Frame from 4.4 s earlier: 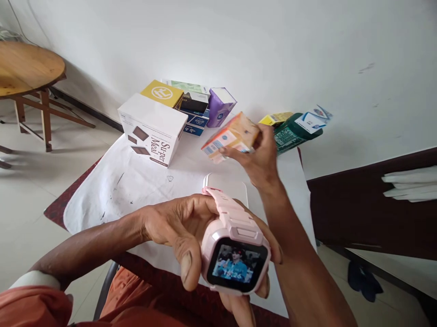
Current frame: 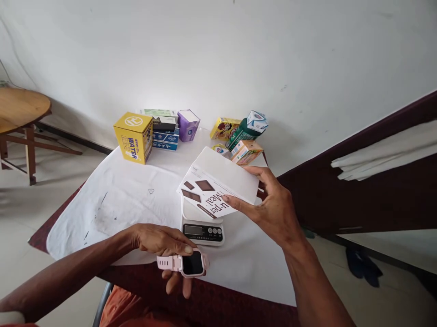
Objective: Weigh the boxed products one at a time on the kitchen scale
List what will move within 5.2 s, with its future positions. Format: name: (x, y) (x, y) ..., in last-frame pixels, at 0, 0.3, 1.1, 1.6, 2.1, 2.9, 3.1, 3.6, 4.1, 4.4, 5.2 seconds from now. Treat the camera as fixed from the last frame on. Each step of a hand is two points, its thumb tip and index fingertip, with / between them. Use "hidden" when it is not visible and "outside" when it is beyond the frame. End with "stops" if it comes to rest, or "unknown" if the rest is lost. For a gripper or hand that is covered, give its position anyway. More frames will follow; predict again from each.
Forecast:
pink smartwatch: (192, 263) (215, 290) (187, 268) (156, 251) stops
white Super Meal box: (218, 184) (218, 184) (244, 182) (248, 156) (255, 161) (259, 158) (252, 151) (239, 132) (238, 129) (236, 125) (236, 125)
small flat yellow and white box: (220, 150) (220, 150) (220, 150) (220, 150) (220, 150) (218, 136) (217, 123) (226, 118) (231, 120) (248, 110) (267, 138)
left hand: (201, 254)/(207, 281) (224, 278)/(217, 297) (173, 272)/(183, 260) (182, 228)/(186, 202) (198, 178)/(201, 154) (221, 142)/(214, 135) (220, 129)/(210, 123) (230, 124)/(220, 117) (237, 126)/(227, 119) (253, 117)/(247, 105) (270, 145)/(269, 135)
right hand: (222, 193)/(239, 171) (228, 198)/(250, 162) (253, 199)/(267, 183) (246, 167)/(262, 162) (253, 172)/(268, 164) (249, 177)/(260, 169) (240, 169)/(252, 163) (228, 150)/(238, 144) (224, 144)/(228, 142) (229, 154)/(229, 152) (234, 179)/(232, 172)

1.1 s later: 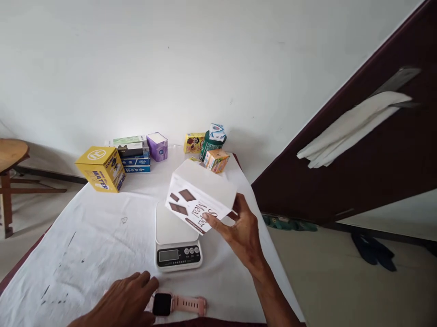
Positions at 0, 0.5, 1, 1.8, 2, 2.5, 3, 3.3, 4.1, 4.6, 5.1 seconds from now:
pink smartwatch: (163, 304) (127, 292) stops
white Super Meal box: (201, 196) (208, 169) (212, 173) (215, 169) (210, 164) (199, 148) (200, 145) (193, 142) stops
small flat yellow and white box: (187, 165) (187, 165) (187, 165) (186, 154) (178, 143) (183, 139) (190, 139) (200, 129) (226, 149) (221, 149) (221, 149)
left hand: (144, 315)/(156, 296) (155, 256)/(154, 227) (160, 200)/(158, 178) (188, 159)/(182, 154) (181, 149)/(172, 145) (186, 144)/(177, 139) (194, 144)/(186, 139) (204, 134)/(198, 125) (228, 154)/(225, 147) (129, 167)/(96, 146) (106, 177)/(78, 176)
right hand: (206, 214)/(219, 194) (208, 180)/(223, 172) (214, 183)/(228, 173) (214, 188)/(225, 179) (207, 182)/(217, 174) (197, 165)/(205, 157) (194, 160)/(197, 157) (199, 168)/(200, 166) (206, 192)/(203, 185) (200, 193)/(201, 187) (201, 192)/(202, 186)

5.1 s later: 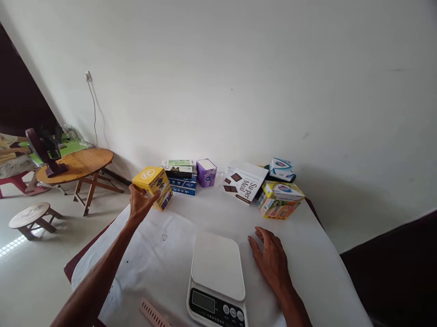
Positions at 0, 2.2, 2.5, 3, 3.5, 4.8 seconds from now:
yellow WATER box: (153, 186) hidden (245, 196) stops
purple and white box: (206, 173) (206, 173) (206, 173) (206, 173) (206, 173) (231, 246)
right hand: (252, 235)/(253, 229) (261, 233)/(262, 230) (260, 233)/(262, 231) (262, 232)/(262, 230) (264, 232)/(262, 229) (265, 234)/(263, 230)

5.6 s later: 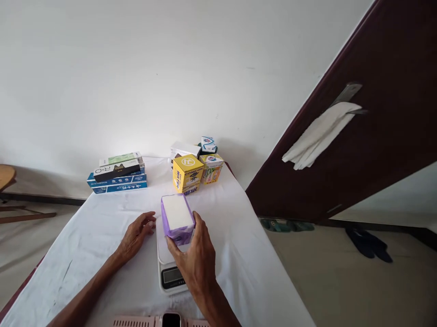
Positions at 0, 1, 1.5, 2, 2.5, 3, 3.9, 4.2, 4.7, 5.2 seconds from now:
purple and white box: (178, 219) (206, 185) (202, 189) stops
black and white R&O box: (117, 169) (117, 169) (117, 169) (93, 175) (158, 223) (164, 242) (232, 220) (226, 224) (215, 224) (215, 224)
left hand: (153, 221)/(156, 214) (152, 227)/(157, 221) stops
right hand: (171, 236)/(192, 212) (205, 194)/(218, 185) (127, 170)/(129, 161) (119, 179)/(117, 174) (176, 229)/(172, 221) (184, 249)/(178, 220) (235, 228)/(242, 219) (224, 226)/(239, 214) (130, 191)/(128, 178) (121, 188)/(121, 179)

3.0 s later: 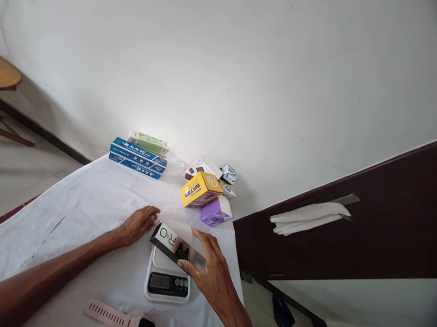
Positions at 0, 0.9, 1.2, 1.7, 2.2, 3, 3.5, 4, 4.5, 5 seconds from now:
black and white R&O box: (178, 248) (227, 251) (223, 253) (225, 253) (225, 253) (225, 253) (225, 253) (225, 253) (225, 253) (231, 253)
blue toothpaste box: (139, 153) (139, 153) (139, 153) (139, 153) (134, 155) (178, 246) (193, 253) (214, 265) (217, 261) (221, 274)
right hand: (185, 260)/(191, 231) (226, 259)/(232, 253) (220, 253)/(233, 247) (152, 175)/(155, 161) (139, 165)/(143, 156) (180, 261)/(190, 242) (193, 266)/(204, 250) (212, 277)/(225, 269) (215, 267)/(225, 260) (229, 256)/(229, 253)

